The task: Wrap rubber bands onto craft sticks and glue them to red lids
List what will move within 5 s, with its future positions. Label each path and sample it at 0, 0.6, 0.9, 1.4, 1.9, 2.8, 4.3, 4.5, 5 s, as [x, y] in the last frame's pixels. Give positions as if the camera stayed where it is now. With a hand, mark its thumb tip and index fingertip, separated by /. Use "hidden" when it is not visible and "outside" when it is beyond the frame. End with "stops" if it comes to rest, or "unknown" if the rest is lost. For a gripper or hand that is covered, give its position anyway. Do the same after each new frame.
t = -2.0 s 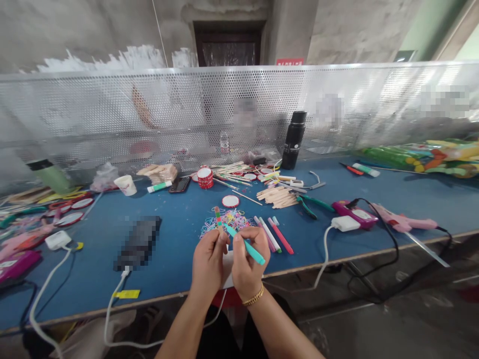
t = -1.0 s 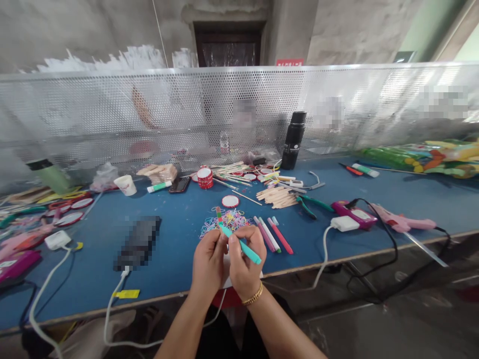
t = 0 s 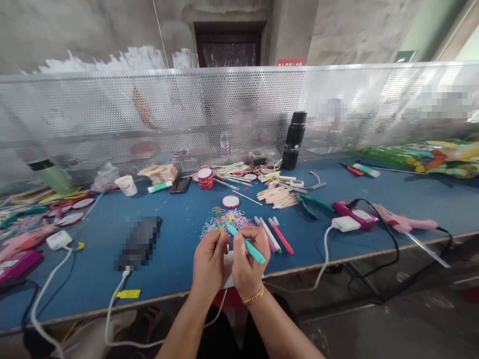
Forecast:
teal marker pen: [245, 243] [242, 244] [244, 244] [245, 246] [243, 245] [245, 245] [248, 234] [244, 234] [240, 231]
left hand: [228, 233]/[226, 251] [228, 233]/[226, 251] [228, 233]/[227, 250] [227, 233]/[226, 250] [227, 233]/[226, 251] [227, 233]/[226, 251] [226, 231]/[223, 251] [227, 231]/[225, 249] [227, 231]/[231, 239]
right hand: [240, 234]/[238, 239] [237, 235]/[235, 239] [239, 235]/[237, 240] [239, 235]/[237, 240] [239, 236]/[236, 240] [240, 236]/[237, 241] [240, 228]/[234, 221] [235, 227]/[234, 220] [231, 225]/[231, 219]

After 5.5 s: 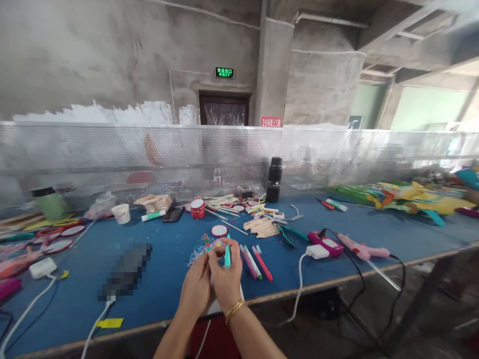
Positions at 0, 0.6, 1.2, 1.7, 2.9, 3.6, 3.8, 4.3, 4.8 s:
left hand: [213, 257]/[220, 251] [213, 258]/[220, 256] [213, 256]/[216, 269] [213, 257]/[217, 268] [213, 257]/[215, 270] stops
right hand: [214, 251]/[220, 243] [215, 251]/[223, 244] [231, 250]/[226, 249] [226, 252]/[224, 259] stops

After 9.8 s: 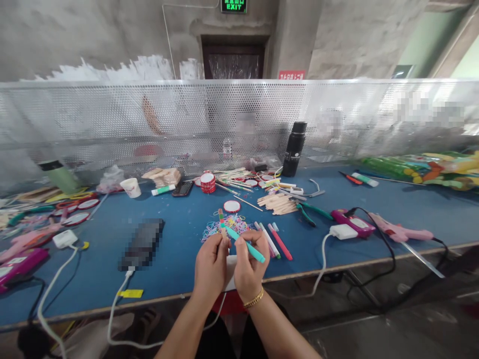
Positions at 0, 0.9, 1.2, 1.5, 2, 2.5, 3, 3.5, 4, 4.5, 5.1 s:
teal marker pen: [245, 243] [247, 244] [244, 243] [243, 243] [247, 243] [244, 243] [246, 243] [245, 244] [246, 242] [246, 235] [250, 232]
left hand: [226, 237]/[226, 253] [226, 237]/[228, 252] [226, 238]/[228, 252] [226, 238]/[228, 251] [226, 238]/[227, 253] [227, 238]/[229, 250] [226, 239]/[227, 253] [226, 238]/[228, 252] [226, 238]/[228, 253] [227, 238]/[234, 240] [233, 237]/[234, 250]
right hand: [243, 238]/[239, 243] [243, 237]/[240, 241] [242, 236]/[239, 241] [242, 237]/[238, 241] [244, 236]/[241, 240] [241, 237]/[238, 242] [244, 236]/[240, 241] [243, 237]/[239, 242] [244, 237]/[240, 242] [228, 232]/[232, 228] [233, 229]/[237, 229]

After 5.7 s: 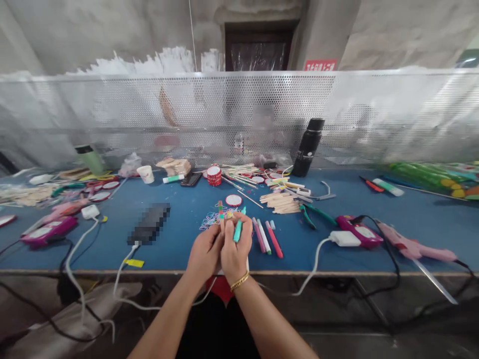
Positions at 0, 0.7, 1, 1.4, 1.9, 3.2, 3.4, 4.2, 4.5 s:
teal marker pen: [239, 226] [240, 228] [241, 229] [240, 229] [238, 229] [238, 229] [238, 229] [246, 233] [243, 239]
right hand: [231, 222]/[234, 215] [234, 221]/[233, 213] [236, 223]/[235, 215] [236, 223]/[235, 214] [232, 225]/[231, 216] [231, 225]/[231, 215] [231, 224]/[230, 215] [241, 227]/[239, 222] [237, 230]/[237, 231]

